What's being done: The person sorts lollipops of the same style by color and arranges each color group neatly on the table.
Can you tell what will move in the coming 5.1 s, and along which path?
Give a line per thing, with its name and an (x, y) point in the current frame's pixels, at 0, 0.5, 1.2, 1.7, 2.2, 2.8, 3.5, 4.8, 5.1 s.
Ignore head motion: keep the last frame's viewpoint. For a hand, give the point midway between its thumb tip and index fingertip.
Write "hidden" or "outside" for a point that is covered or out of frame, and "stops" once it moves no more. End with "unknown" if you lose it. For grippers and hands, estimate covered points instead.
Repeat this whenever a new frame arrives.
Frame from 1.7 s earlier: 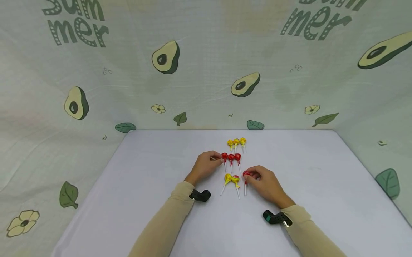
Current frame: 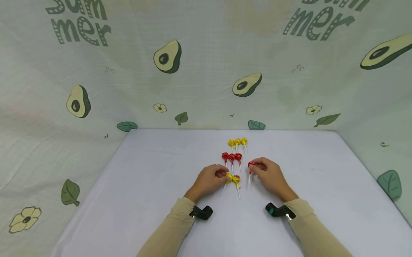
red lollipop: (250, 169) (251, 161) (249, 156) (249, 155) (247, 154) (246, 156) (245, 159) stops
right hand: (252, 167) (254, 158) (251, 152) (251, 151) (250, 150) (248, 153) (246, 156) (252, 154) (253, 156)

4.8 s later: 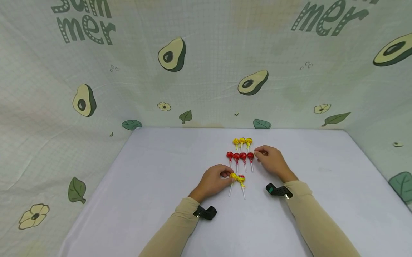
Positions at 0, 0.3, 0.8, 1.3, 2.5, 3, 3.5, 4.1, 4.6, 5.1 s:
yellow lollipop: (232, 180) (232, 179) (230, 175) (229, 173) (229, 173) (228, 172) (224, 161) (222, 149) (224, 146) (228, 143)
left hand: (236, 179) (235, 178) (232, 172) (232, 171) (231, 170) (231, 167) (226, 157) (223, 145) (226, 143) (229, 140)
right hand: (258, 153) (259, 155) (256, 165) (253, 170) (243, 177) (243, 180) stops

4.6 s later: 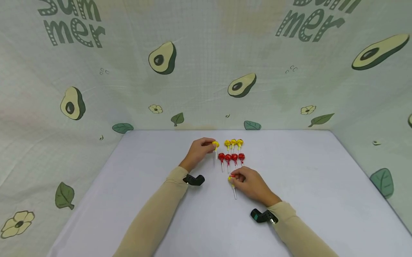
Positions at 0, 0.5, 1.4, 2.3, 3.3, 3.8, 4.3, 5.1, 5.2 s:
yellow lollipop: (232, 183) (232, 183) (232, 183) (232, 183) (232, 182) (232, 182) (233, 179) (238, 173) (239, 171)
left hand: (217, 144) (220, 141) (223, 141) (223, 143) (222, 144) (219, 143) (217, 148) (216, 158) (216, 158)
right hand: (233, 181) (233, 181) (233, 181) (233, 181) (233, 181) (234, 180) (235, 178) (240, 170) (242, 168)

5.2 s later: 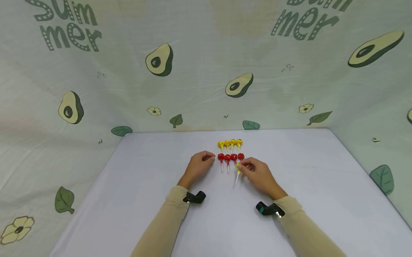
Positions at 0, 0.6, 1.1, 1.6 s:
yellow lollipop: (239, 171) (248, 159) (249, 150) (250, 149)
left hand: (215, 159) (213, 163) (211, 164) (211, 167)
right hand: (241, 168) (251, 155) (252, 146) (252, 144)

